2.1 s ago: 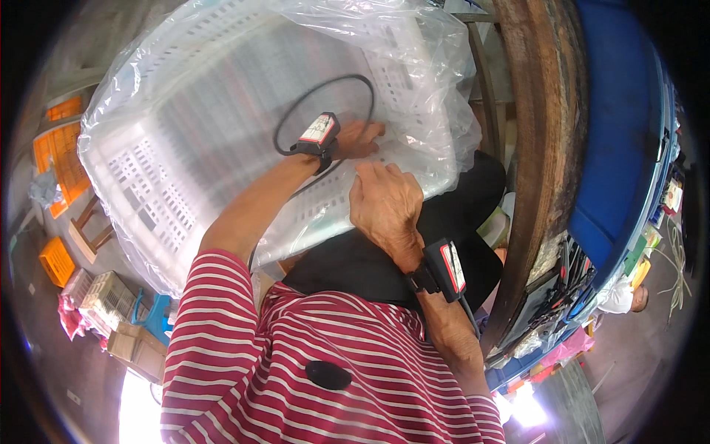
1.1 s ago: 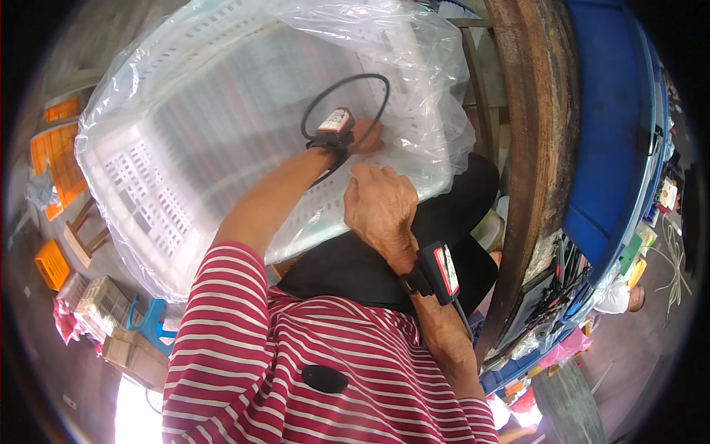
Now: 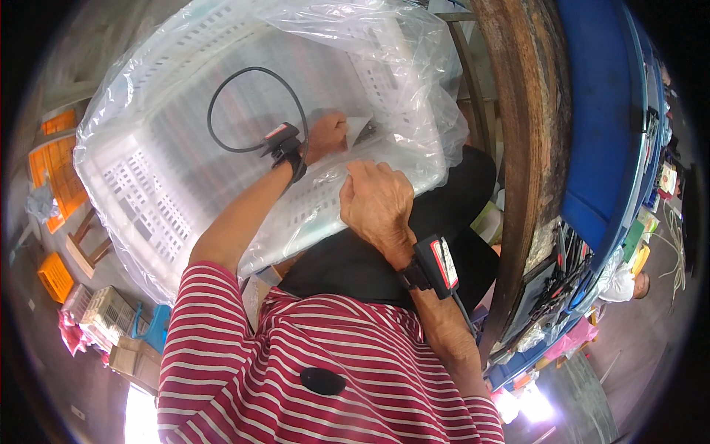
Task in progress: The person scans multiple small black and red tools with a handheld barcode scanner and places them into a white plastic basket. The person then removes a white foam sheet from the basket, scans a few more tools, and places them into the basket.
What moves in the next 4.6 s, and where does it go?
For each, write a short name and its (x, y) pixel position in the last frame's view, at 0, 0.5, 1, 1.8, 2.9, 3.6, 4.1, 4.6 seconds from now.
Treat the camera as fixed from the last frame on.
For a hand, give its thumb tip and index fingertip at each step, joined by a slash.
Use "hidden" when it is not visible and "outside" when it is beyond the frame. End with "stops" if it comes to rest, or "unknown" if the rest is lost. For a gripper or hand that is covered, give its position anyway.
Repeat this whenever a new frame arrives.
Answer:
left hand: (347, 126)/(344, 133) (359, 132)/(356, 133) (324, 132)/(314, 129) (501, 289)/(518, 280) (528, 278)/(562, 285) (534, 295)/(556, 291) (528, 298)/(547, 298) (529, 302)/(545, 306)
right hand: (353, 181)/(355, 175) (353, 180)/(356, 176) (346, 177)/(352, 175) (441, 320)/(452, 317) (510, 315)/(514, 311) (513, 314)/(518, 308) (510, 312)/(517, 311) (516, 314)/(519, 311)

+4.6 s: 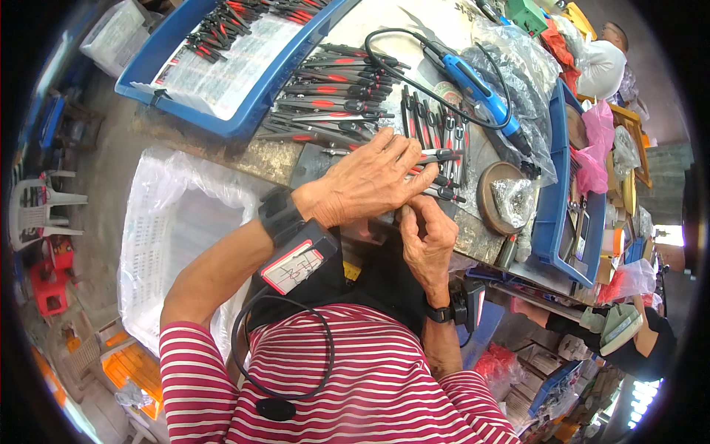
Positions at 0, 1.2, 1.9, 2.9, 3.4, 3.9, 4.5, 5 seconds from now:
bunch of black and red tools: (408, 164) (200, 234) (241, 235) (243, 235) (241, 237) (248, 237) (247, 236) (242, 236)
left hand: (403, 183)/(432, 164) (196, 253)/(197, 224) (243, 245)/(239, 228) (242, 232)/(236, 229) (259, 224)/(256, 224) (271, 222)/(272, 219) (269, 221)/(271, 214) (248, 218)/(247, 213)
right hand: (409, 206)/(408, 201) (430, 197)/(425, 188) (451, 195)/(447, 183) (450, 198)/(447, 189) stops

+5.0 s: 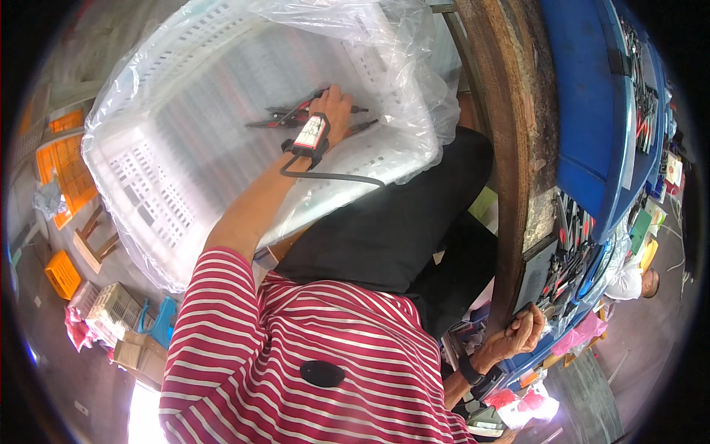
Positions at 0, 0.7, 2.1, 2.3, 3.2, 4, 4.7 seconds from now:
left hand: (342, 111)/(345, 104) (340, 111)/(343, 105) (308, 123)/(315, 115) (311, 119)/(314, 110) (306, 100)/(306, 91) (342, 121)/(347, 110) (326, 117)/(332, 102)

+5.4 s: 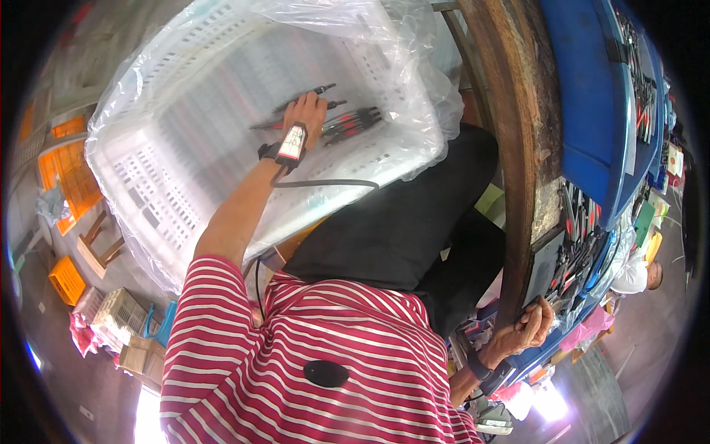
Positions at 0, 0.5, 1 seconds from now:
left hand: (314, 118)/(319, 105) (340, 113)/(343, 105) (347, 115)/(349, 107)

